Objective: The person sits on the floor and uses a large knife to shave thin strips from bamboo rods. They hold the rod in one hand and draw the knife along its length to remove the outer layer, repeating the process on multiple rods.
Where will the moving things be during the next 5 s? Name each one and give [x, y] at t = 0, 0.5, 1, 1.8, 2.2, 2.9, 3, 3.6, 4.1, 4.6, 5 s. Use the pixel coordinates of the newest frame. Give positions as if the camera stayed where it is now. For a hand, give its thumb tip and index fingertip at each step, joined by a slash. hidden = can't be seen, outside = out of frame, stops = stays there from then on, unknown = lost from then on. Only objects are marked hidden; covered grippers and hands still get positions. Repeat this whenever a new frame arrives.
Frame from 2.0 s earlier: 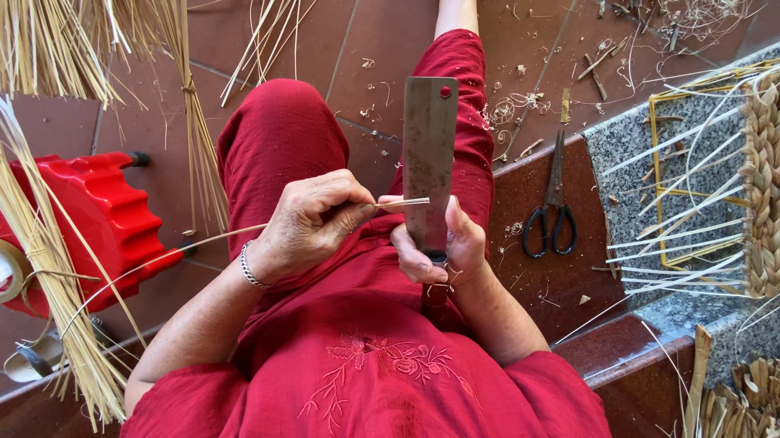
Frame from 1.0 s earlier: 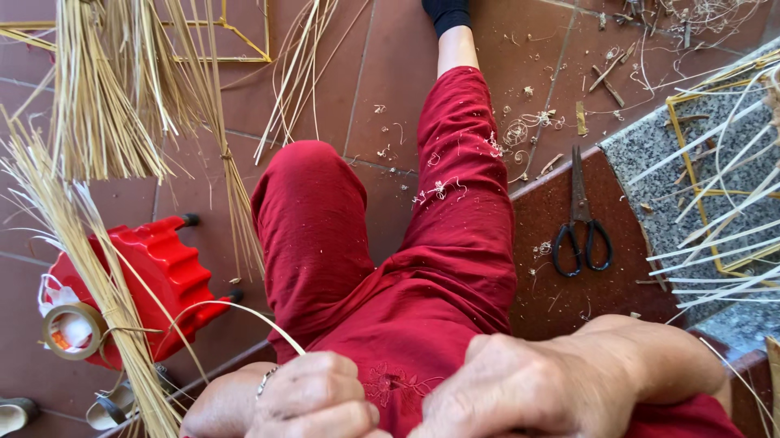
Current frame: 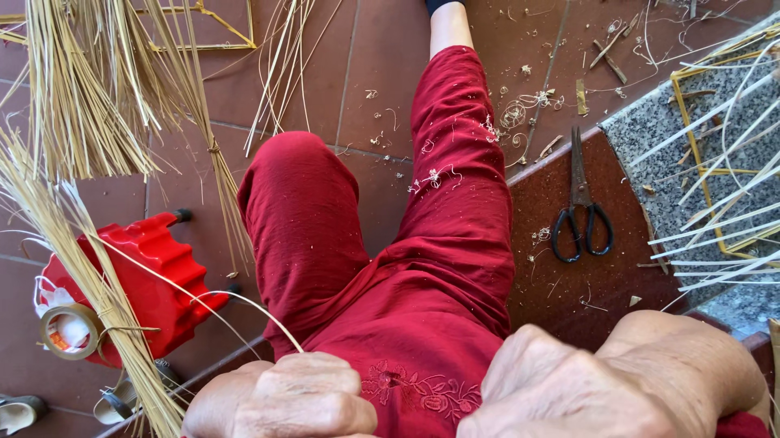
large cleaver knife with wooden handle: hidden [454, 156] [449, 107] [426, 196] [376, 230] [410, 131] [411, 125] [370, 183] [385, 161] [412, 115] [412, 103]
long split bamboo strip: [299, 348] [394, 349] [381, 296] [347, 259] [359, 260] [352, 211] [350, 206] [333, 188] [347, 178] [366, 143] [362, 136]
left hand: [354, 435]/[345, 418] [386, 349]/[380, 335] [376, 303]/[373, 292] [344, 262]/[339, 250] [357, 263]/[345, 255] [336, 223]/[334, 220] [335, 218]/[334, 216] [324, 197]/[322, 193] [338, 187]/[337, 182] [335, 159]/[338, 151] [345, 150]/[347, 140]
right hand: outside [467, 221]/[448, 211] [448, 142]/[440, 143] [450, 232]/[403, 195] [398, 259]/[387, 249] [406, 149]/[398, 145] [407, 137]/[399, 134] [376, 203]/[357, 193] [380, 171]/[364, 170] [400, 113]/[392, 118] [398, 96]/[389, 95]

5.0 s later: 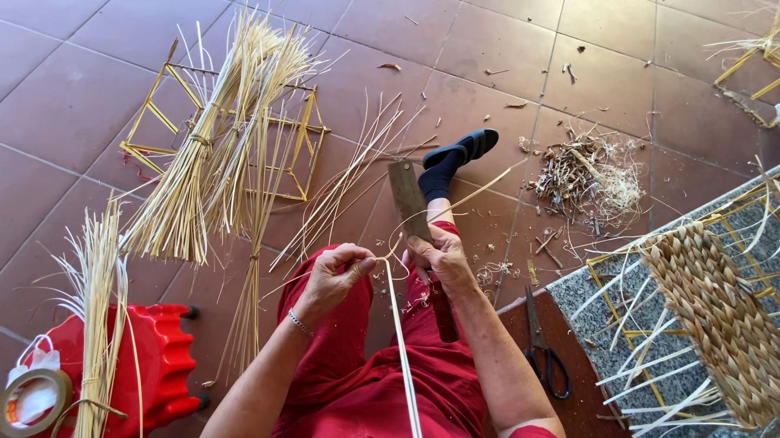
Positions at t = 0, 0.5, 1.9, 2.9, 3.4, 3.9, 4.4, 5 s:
large cleaver knife with wooden handle: [420, 243] [428, 236] [411, 242] [424, 214] [441, 160] [436, 180] [413, 207] [408, 216]
long split bamboo strip: [385, 258] [377, 253] [403, 212] [391, 208] [450, 157] [432, 199] [401, 221] [390, 230]
left hand: [373, 264]/[374, 259] [371, 259]/[374, 256] [374, 230]/[374, 228] [382, 216]/[375, 193] [425, 259]/[435, 249] [353, 212]/[364, 209] [400, 220]/[396, 217] [393, 226]/[397, 233]
right hand: [413, 238]/[407, 237] [418, 227]/[415, 230] [408, 227]/[397, 230] [417, 207]/[412, 204] [436, 169]/[439, 153] [429, 180]/[428, 154] [407, 216]/[404, 181] [405, 242]/[416, 206]

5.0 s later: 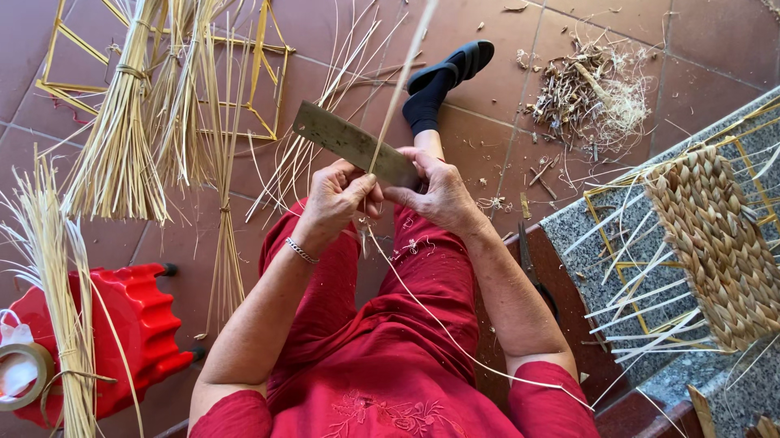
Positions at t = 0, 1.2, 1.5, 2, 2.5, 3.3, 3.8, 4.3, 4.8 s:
large cleaver knife with wooden handle: [388, 163] [432, 115] [449, 108] [542, 97] [477, 176] [443, 171] stops
long split bamboo strip: [368, 180] [380, 187] [376, 208] [348, 199] [289, 56] [310, 173] [336, 202] [362, 210] [359, 198]
left hand: [372, 175]/[377, 182] [380, 193]/[386, 192] [375, 212]/[381, 210] [356, 207]/[362, 204] [288, 59]/[292, 52] [281, 176]/[291, 172] [308, 210]/[313, 204] [340, 240]/[355, 239] [351, 205]/[355, 204]
right hand: [386, 193]/[397, 150] [428, 136]/[434, 109] [445, 122]/[453, 99] [534, 96]/[540, 82] [472, 172]/[469, 175] [406, 179]/[388, 182] [392, 180]/[386, 182] [389, 186]/[383, 190] [389, 194]/[382, 194]

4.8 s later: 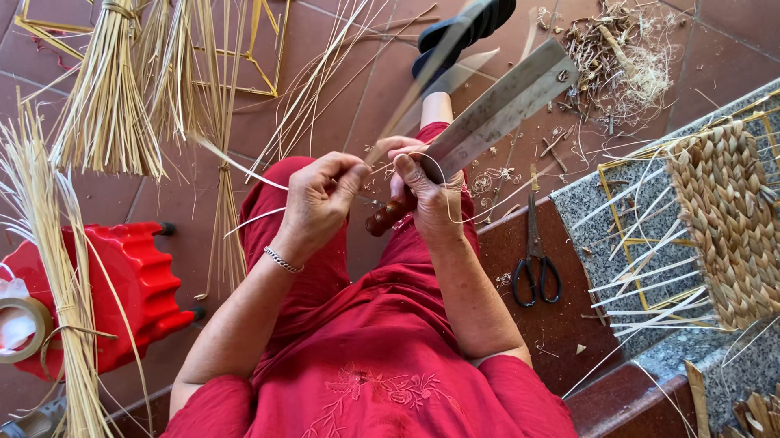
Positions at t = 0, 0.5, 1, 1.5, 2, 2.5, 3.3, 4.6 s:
large cleaver knife with wooden handle: [469, 136] [495, 119] [637, 101] [582, 136] [389, 203] [356, 226] [406, 192] [368, 222]
long split bamboo strip: [370, 161] [192, 144] [213, 72] [343, 139] [360, 153] [357, 179] [350, 199] [361, 192]
thin bamboo sliver: [441, 176] [413, 149] [531, 167] [517, 179] [525, 168] stops
left hand: [362, 167]/[366, 166] [79, 41]/[113, 58] [202, 100]/[207, 101] [322, 155]/[325, 152] [325, 192]/[328, 189] [317, 219]/[324, 207] [277, 246]/[280, 244] [310, 232]/[311, 232]
right hand: [404, 158]/[396, 157] [461, 116]/[453, 123] [636, 60]/[632, 76] [617, 122]/[574, 109] [393, 200]/[376, 165] [356, 221]/[335, 187] [420, 193]/[400, 155] [376, 220]/[352, 189]

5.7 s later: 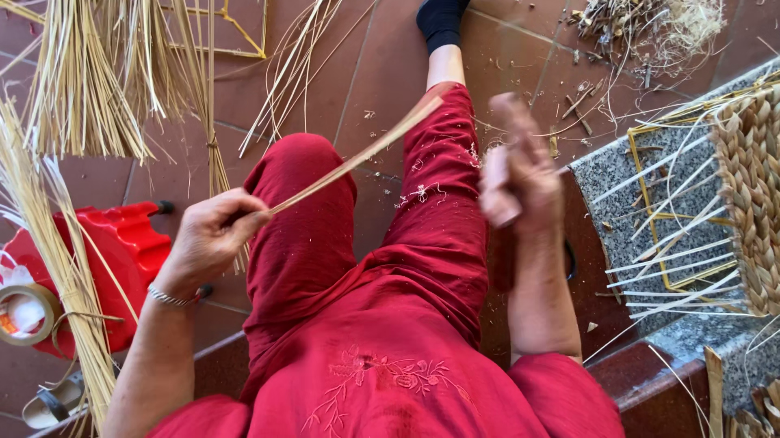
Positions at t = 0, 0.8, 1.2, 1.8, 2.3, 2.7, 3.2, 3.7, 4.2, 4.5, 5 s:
large cleaver knife with wooden handle: [506, 189] [401, 204] [389, 209] [421, 211] [425, 207] [453, 191] [514, 186] [602, 148] [361, 228] [410, 194] [483, 177]
long split bamboo strip: [329, 178] [264, 186] [202, 158] [440, 142] [458, 176] [443, 175] [327, 192] [204, 159] [393, 168] [371, 183] [344, 205]
left hand: [266, 220]/[267, 218] [337, 226]/[330, 216] [306, 172]/[310, 161] [362, 192]/[372, 175] [323, 214]/[335, 198] [252, 230]/[267, 212] [148, 249]/[168, 232] [127, 214]/[139, 205] [308, 218]/[318, 206] [300, 229]/[306, 222] [254, 260]/[265, 250]
right hand: [515, 148]/[505, 104] [395, 191]/[392, 193] [391, 195]/[382, 184] [435, 228]/[414, 148] [434, 212]/[413, 160] [469, 194]/[451, 137] [529, 165]/[517, 99] [617, 133]/[621, 79] [366, 220]/[337, 179] [417, 196]/[386, 159] [477, 153]/[446, 117]

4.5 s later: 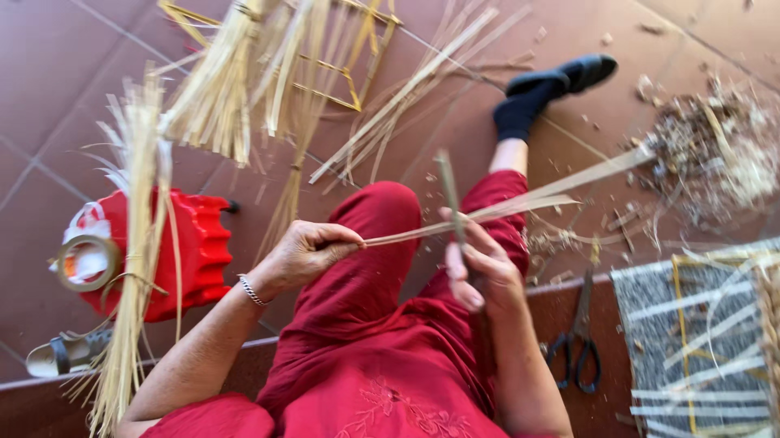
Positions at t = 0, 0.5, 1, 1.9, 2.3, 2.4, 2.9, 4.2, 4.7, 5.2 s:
large cleaver knife with wooden handle: [463, 247] [531, 251] [601, 246] [541, 311] [551, 321] [553, 325] [548, 329] [540, 256] [516, 241] [510, 236]
long split bamboo strip: [445, 226] [429, 233] [433, 211] [411, 110] [427, 117] stops
thin bamboo sliver: [597, 239] [597, 239] [597, 239] [597, 239] [597, 239] [597, 239] [611, 246] [531, 228] [499, 233] [485, 230]
left hand: [354, 249]/[361, 245] [308, 264]/[318, 258] [304, 234]/[314, 230] [382, 126]/[379, 123] [388, 149]/[385, 137] [424, 144]/[424, 138] [525, 232]/[521, 231] [369, 239]/[375, 231] [337, 249]/[343, 239] [335, 241]/[340, 204]
right hand: [470, 250]/[450, 211] [532, 228]/[511, 191] [630, 214]/[621, 194] [556, 297]/[552, 279] [563, 307]/[555, 290] [566, 312]/[559, 294] [564, 315]/[558, 299] [550, 242]/[548, 210] [527, 222]/[532, 196] [516, 219]/[521, 188]

